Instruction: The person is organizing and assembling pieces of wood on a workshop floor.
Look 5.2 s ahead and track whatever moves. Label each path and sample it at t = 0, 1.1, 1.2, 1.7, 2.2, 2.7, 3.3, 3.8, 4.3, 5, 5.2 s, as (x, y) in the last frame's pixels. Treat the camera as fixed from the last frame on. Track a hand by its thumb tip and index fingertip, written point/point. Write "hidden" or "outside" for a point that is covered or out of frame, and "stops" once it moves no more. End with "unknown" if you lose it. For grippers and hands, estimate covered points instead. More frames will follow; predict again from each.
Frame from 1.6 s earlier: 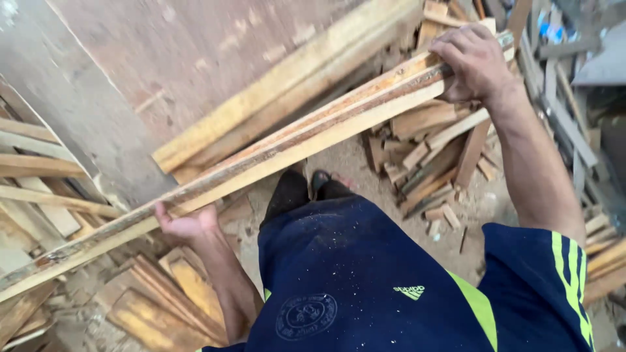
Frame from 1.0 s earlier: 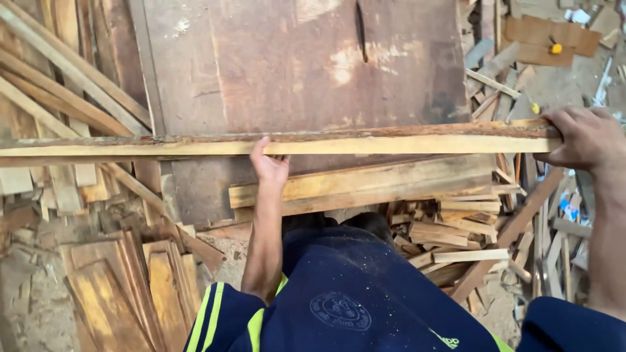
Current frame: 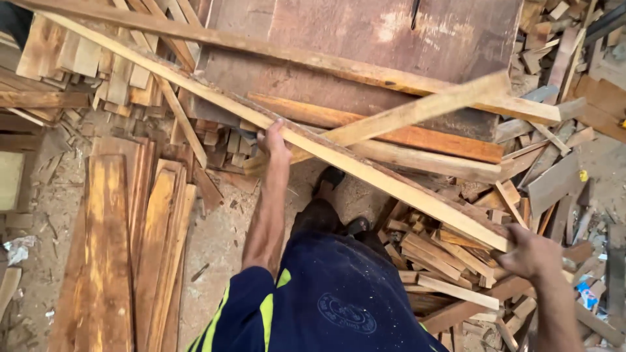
long pale wooden plank: (269, 123) (268, 113) (284, 113) (339, 129) (339, 110) (356, 116) (355, 136) (387, 153) (355, 160) (328, 159) (312, 159)
long reddish-brown wooden plank: (284, 57) (284, 57) (284, 57) (284, 57) (284, 57) (284, 57) (284, 57) (231, 167) (163, 189) (159, 198) (175, 196)
left hand: (280, 116)/(271, 115) (278, 105)/(267, 97) (284, 92)/(267, 79) (345, 130)/(345, 100) (260, 136)/(226, 123) (282, 111)/(266, 88) (266, 138)/(272, 107) (315, 149)/(304, 125) (150, 143)/(127, 144) (145, 154)/(137, 157) (131, 146)/(119, 138)
right hand: (498, 253)/(507, 226) (399, 254)/(402, 234) (371, 250)/(371, 236) (432, 119)/(420, 99) (495, 76)/(488, 75) (478, 136)/(469, 126) (438, 198)/(463, 158) (475, 180)/(483, 160) (429, 175)/(435, 160) (387, 178)/(391, 159) (381, 193)/(389, 157)

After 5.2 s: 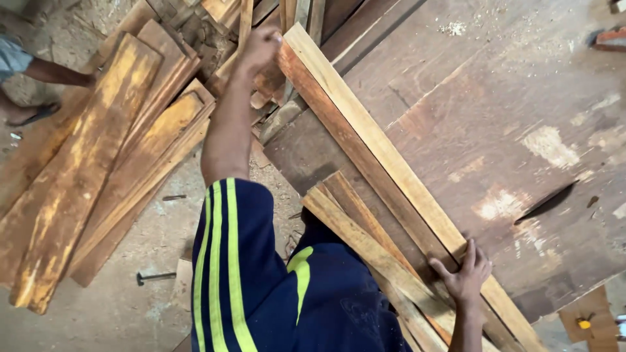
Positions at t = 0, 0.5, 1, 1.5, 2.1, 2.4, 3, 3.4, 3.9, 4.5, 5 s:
long pale wooden plank: (416, 194) (456, 225) (504, 287) (530, 321) (538, 298) (540, 291) (594, 317) outside (536, 319) (457, 244) (405, 220)
long reddish-brown wooden plank: (396, 203) (458, 238) (531, 323) (529, 332) (528, 312) (530, 308) (571, 325) outside (512, 321) (439, 251) (393, 226)
left hand: (276, 40)/(270, 22) (321, 83)/(324, 62) (376, 191)/(410, 149) (462, 280)/(491, 243) (484, 275)/(514, 238) (491, 274)/(523, 238) (506, 262)/(543, 228) (503, 286)/(538, 245) (440, 266)/(457, 221) (333, 152)/(356, 112) (307, 109)/(302, 68)
right hand: (435, 262)/(469, 242) (431, 272)/(474, 245) (469, 325)/(512, 304) outside/(553, 347) outside outside outside/(620, 349) outside (545, 328)/(529, 316) (419, 253)/(412, 245) (389, 299)/(416, 277)

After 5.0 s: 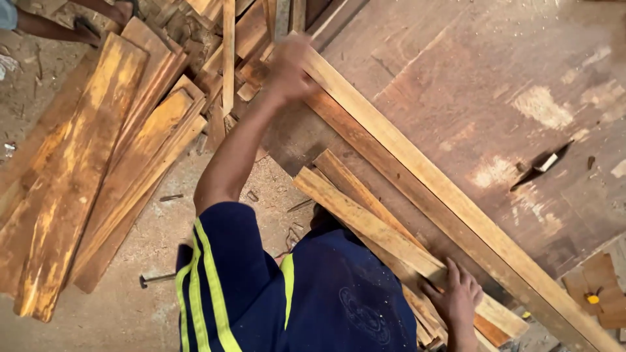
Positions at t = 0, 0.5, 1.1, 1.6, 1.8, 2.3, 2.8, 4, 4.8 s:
long pale wooden plank: (450, 194) (461, 183) (461, 183) (461, 183) (461, 183) (461, 183) (591, 255) (572, 231) (571, 223)
long reddish-brown wooden plank: (430, 203) (426, 195) (443, 208) (443, 208) (443, 208) (443, 208) (502, 233) (512, 226) (516, 222)
short yellowish plank with dark smudge: (406, 251) (407, 249) (394, 247) (377, 185) (387, 129) (381, 111) (381, 116) (410, 78) (422, 84)
left hand: (321, 89)/(312, 44) (273, 58)/(269, 49) (326, 73)/(314, 70) (301, 76)/(298, 63) (306, 20)/outside (308, 16)/outside (315, 25)/(303, 6) (438, 176)/(469, 157) (443, 173)/(472, 154)
right hand: (421, 284)/(448, 259) (424, 286)/(451, 261) (451, 304)/(474, 289) (421, 257)/(448, 246) (429, 201)/(454, 193) (439, 180)/(465, 168) (436, 182)/(466, 170) (489, 247)/(527, 230) (496, 247)/(535, 229)

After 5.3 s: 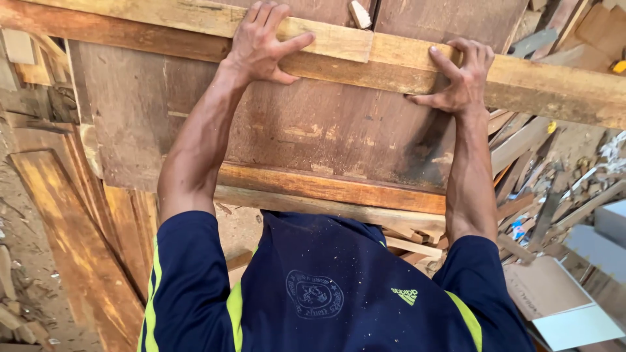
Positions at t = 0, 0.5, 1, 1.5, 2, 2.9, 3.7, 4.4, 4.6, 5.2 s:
long pale wooden plank: (396, 51) (390, 47) (305, 87) (234, 120) (248, 160) (332, 189) stops
long reddish-brown wooden plank: (372, 77) (369, 74) (163, 97) (235, 127) (240, 171) (329, 208) stops
short yellowish plank with dark smudge: (196, 17) (178, 15) (157, 71) (228, 103) (246, 147) (329, 168) (334, 169) (275, 99) (284, 97) (284, 107)
pair of sawn yellow-brown planks: hidden hidden (515, 99) (458, 78) (442, 77) (444, 136) (370, 115) (348, 134) (356, 136) (372, 138)
left hand: (298, 82)/(307, 37) (293, 80)/(306, 34) (284, 121)/(294, 84) (270, 139)/(308, 101) (291, 194)/(337, 163) (315, 121)/(315, 106) (125, 89)/(122, 86) (133, 74)/(122, 80) (135, 71)/(125, 75) (124, 80)/(112, 86)
right hand: (409, 100)/(430, 51) (406, 95)/(428, 47) (424, 102)/(455, 52) (430, 105)/(464, 59) (427, 111)/(453, 68) (366, 153)/(387, 110) (401, 208)/(408, 165) (359, 129)/(376, 102) (364, 130)/(379, 101) (446, 168)/(465, 121)

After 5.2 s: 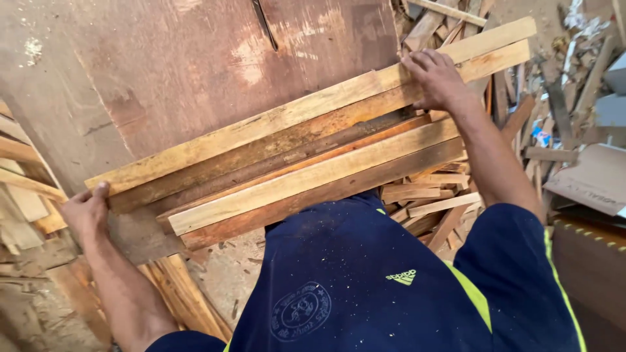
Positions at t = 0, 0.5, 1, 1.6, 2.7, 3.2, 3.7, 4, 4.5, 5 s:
short yellowish plank with dark smudge: (235, 135) (235, 130) (231, 124) (216, 134) (122, 138) (129, 124) (123, 121) (113, 120) (94, 113) (42, 123)
pair of sawn yellow-brown planks: (328, 119) (330, 113) (322, 111) (311, 118) (222, 131) (227, 116) (219, 113) (215, 111) (198, 105) (73, 146)
left hand: (103, 183)/(97, 193) (103, 183)/(96, 192) (100, 175)/(93, 188) (306, 141)/(302, 97) (226, 143)/(208, 104) (221, 136)/(199, 99) (216, 134)/(194, 94) (216, 129)/(192, 87) (211, 121)/(186, 76) (146, 70)/(98, 21)
right hand: (414, 109)/(402, 57) (407, 103)/(396, 50) (406, 96)/(395, 45) (394, 106)/(385, 57) (344, 108)/(350, 69) (342, 90)/(352, 60) (339, 85)/(348, 52) (333, 80)/(344, 49) (326, 74)/(337, 39) outside

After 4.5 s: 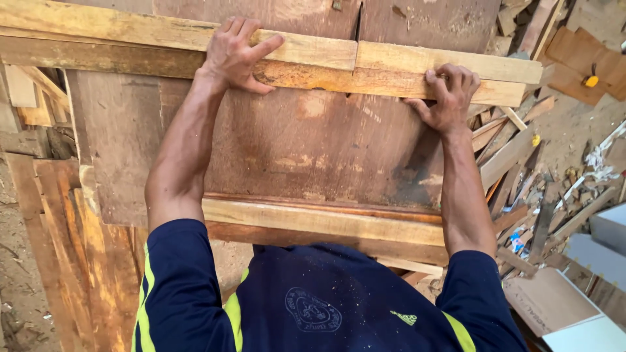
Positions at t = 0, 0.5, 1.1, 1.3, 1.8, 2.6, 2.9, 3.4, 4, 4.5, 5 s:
short yellowish plank with dark smudge: (178, 33) (124, 18) (136, 76) (141, 62) (202, 64) (186, 77) (173, 76) (196, 96) (262, 141) (343, 166) (307, 160)
pair of sawn yellow-brown planks: (274, 72) (139, 53) (150, 108) (173, 79) (227, 80) (221, 90) (209, 86) (234, 110) (257, 162) (343, 192) (312, 189)
short orange wood offcuts: hidden (465, 37) (436, 101) (509, 128) (494, 238) (458, 251) (460, 254) (491, 235) hidden hidden hidden
left hand: (277, 92)/(278, 41) (243, 16)/outside (215, 73)/(194, 26) (216, 73)/(195, 23) (224, 97)/(213, 52) (232, 101)/(222, 54) (224, 97)/(210, 49) (244, 121)/(240, 78) (313, 177)/(319, 135) (239, 182)/(244, 127) (234, 197)/(221, 147)
right hand: (402, 101)/(429, 76) (451, 24)/(484, 6) (419, 111)/(447, 94) (481, 129)/(522, 128) (474, 238)/(502, 246) (445, 254)/(466, 246) (449, 261)/(466, 247) (482, 224)/(491, 222) (369, 146)/(400, 130) (476, 192)/(480, 190) (485, 159)/(473, 142)

